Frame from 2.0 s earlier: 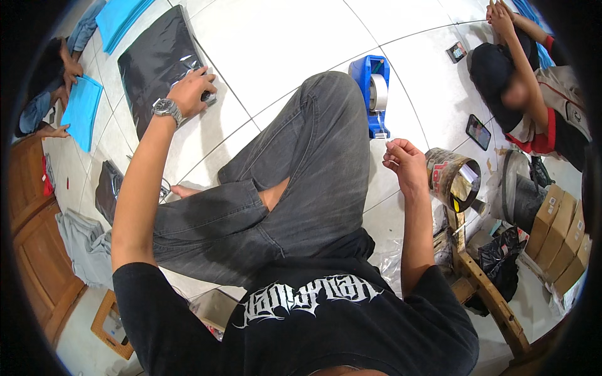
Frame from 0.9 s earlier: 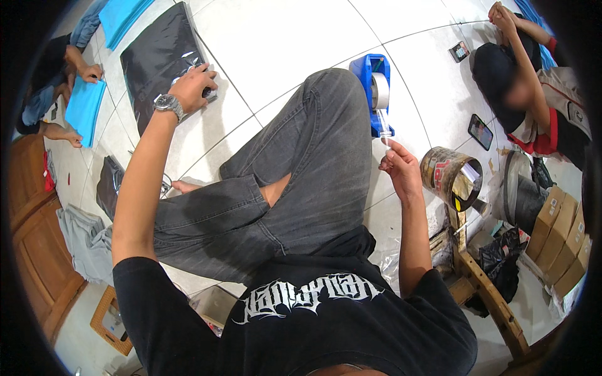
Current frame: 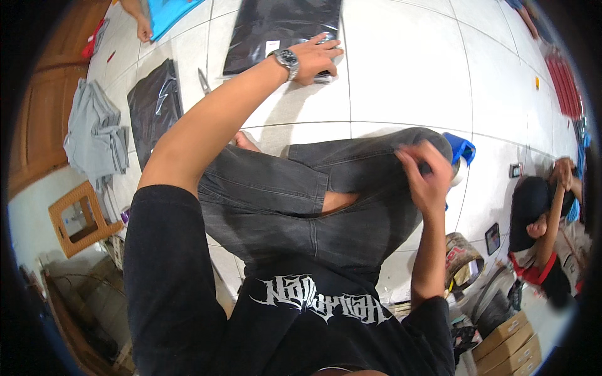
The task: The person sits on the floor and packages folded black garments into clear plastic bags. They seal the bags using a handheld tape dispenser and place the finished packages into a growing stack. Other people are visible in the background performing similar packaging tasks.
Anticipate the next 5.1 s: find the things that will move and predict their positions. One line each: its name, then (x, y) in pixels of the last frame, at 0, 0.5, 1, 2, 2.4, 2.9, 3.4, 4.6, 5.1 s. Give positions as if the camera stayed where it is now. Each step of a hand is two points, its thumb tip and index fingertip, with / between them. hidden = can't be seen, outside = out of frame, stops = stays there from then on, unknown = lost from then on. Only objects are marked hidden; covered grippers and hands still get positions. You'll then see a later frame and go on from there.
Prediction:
black garment in clear plastic bag: (285, 28) (284, 27) (285, 27) (287, 36) (299, 27) (303, 52) (293, 56) (286, 56) (285, 57)
left hand: (310, 77)/(331, 74) (320, 79)/(333, 77) (324, 85)/(336, 78) (313, 79)/(321, 36) (287, 88)/(265, 54) (295, 84)/(275, 49) (352, 64)/(361, 37) (357, 58)/(358, 47) (356, 57)/(356, 48)
right hand: (402, 156)/(404, 150) (337, 86)/(342, 84) (340, 86)/(344, 81) (352, 86)/(352, 62) (350, 69)/(370, 46) (379, 71)/(375, 58) (373, 65)/(370, 66) (448, 182)/(460, 172) (438, 206)/(434, 204)

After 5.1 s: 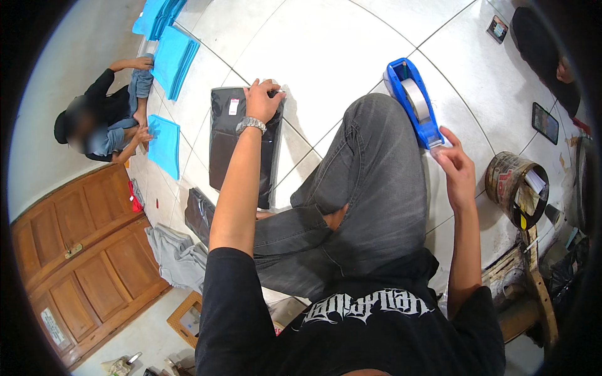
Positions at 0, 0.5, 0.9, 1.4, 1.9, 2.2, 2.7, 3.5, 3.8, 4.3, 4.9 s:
black garment in clear plastic bag: (243, 143) (243, 142) (240, 137) (241, 138) (242, 142) (242, 140) (242, 142) (246, 141) (240, 124) (249, 113) (240, 119)
left hand: (284, 96)/(279, 89) (284, 96)/(281, 85) (286, 95)/(283, 85) (286, 97)/(281, 82) (282, 100)/(282, 90) (282, 94)/(283, 90) (284, 95)/(282, 90) (265, 183)/(229, 151) (273, 141)/(232, 131) (297, 150)/(259, 118) (272, 165)/(243, 126)
right hand: (439, 152)/(436, 152) (453, 157)/(455, 160) (288, 77)/(294, 86) (287, 89)/(293, 93) (290, 93)/(292, 96) (289, 95)/(291, 99) (287, 96)/(290, 99) (296, 114)/(296, 108) (308, 113)/(312, 106) (449, 122)/(450, 119) (456, 140)/(457, 144)

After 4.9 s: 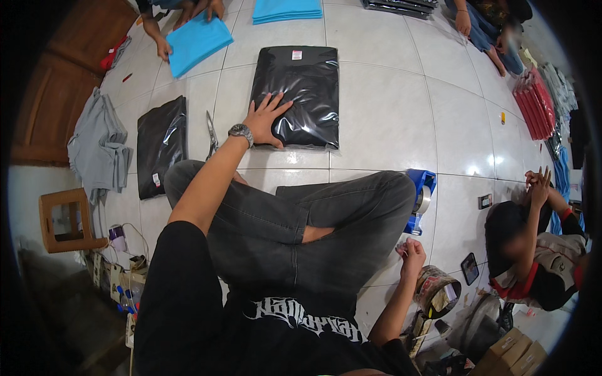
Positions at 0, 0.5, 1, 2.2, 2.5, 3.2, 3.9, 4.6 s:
black garment in clear plastic bag: (296, 96) (287, 98) (287, 98) (290, 95) (290, 94) (293, 92) (282, 100) (285, 94)
left hand: (278, 150)/(292, 102) (310, 151)/(322, 113) (313, 149)/(323, 113) (326, 152)/(336, 141) (326, 151)/(337, 117) (267, 151)/(268, 103) (317, 136)/(314, 98) (338, 117)/(342, 114)
right hand: (410, 240)/(408, 243) (360, 184)/(364, 185) (330, 158)/(338, 160) (339, 154)/(342, 154) (335, 143)/(337, 136) (314, 157)/(328, 129) (337, 139)/(340, 129) (341, 123)/(338, 126)

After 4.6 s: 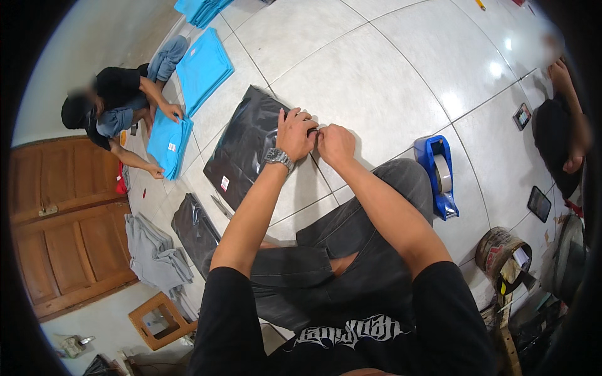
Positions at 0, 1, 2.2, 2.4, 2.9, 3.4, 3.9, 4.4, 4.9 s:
left hand: (313, 133)/(316, 127) (306, 131)/(306, 117) (307, 139)/(308, 128) (310, 140)/(311, 127) (308, 144)/(306, 121) (305, 147)/(306, 127) (305, 147)/(308, 138) (305, 146)/(307, 139) (303, 152)/(307, 134)
right hand: (320, 136)/(321, 139) (435, 182)/(443, 167) (429, 216)/(429, 216) (333, 138)/(332, 143) (317, 128)/(317, 137) (311, 138)/(318, 149) (313, 143)/(319, 146) (311, 150)/(313, 148) (311, 158)/(314, 156)

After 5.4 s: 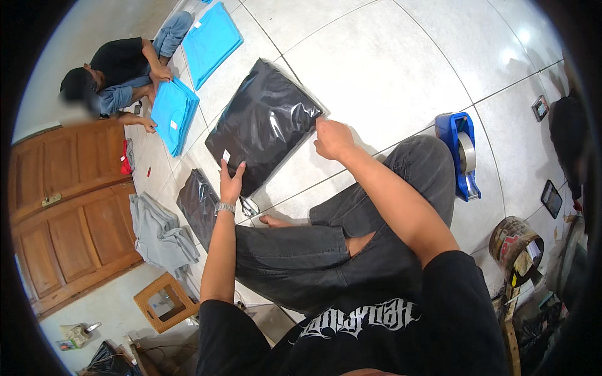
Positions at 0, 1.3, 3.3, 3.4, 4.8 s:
black garment in clear plastic bag: (198, 207) (189, 227) (297, 102) (299, 101) (263, 100)
left hand: (244, 161)/(224, 158) (209, 186)/(209, 184) (295, 132)/(293, 141) (301, 130)/(301, 140) (267, 158)/(270, 152)
right hand: (321, 141)/(321, 132) (330, 109)/(332, 91) (371, 81)/(379, 66) (374, 83)/(383, 71) (363, 104)/(358, 99)

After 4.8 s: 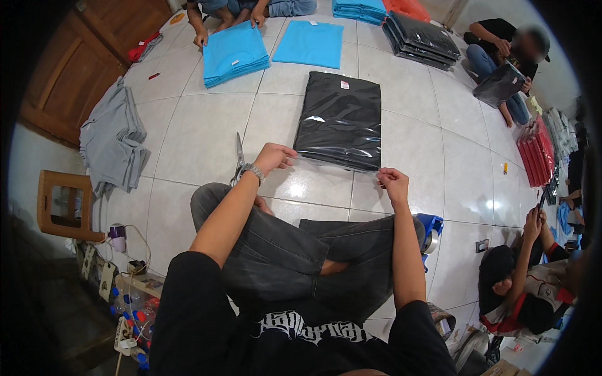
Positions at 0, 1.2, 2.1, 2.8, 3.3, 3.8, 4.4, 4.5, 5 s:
black garment in clear plastic bag: (340, 122) (336, 120) (332, 133) (339, 130) (331, 133) (331, 134) (328, 143) stops
left hand: (288, 158)/(294, 155) (289, 144)/(289, 149) (284, 148)/(284, 157) (291, 143)/(289, 150) (281, 155)/(279, 156) (328, 157)/(327, 133) (328, 169)/(325, 146) (334, 174)/(330, 147) (336, 177)/(331, 147)
right hand: (380, 176)/(378, 171) (379, 160)/(377, 161) (377, 165)/(372, 169) (382, 160)/(378, 165) (372, 166)/(370, 168) (370, 168)/(365, 173) (366, 176)/(366, 182) (364, 176)/(364, 183) (428, 229)/(433, 226)

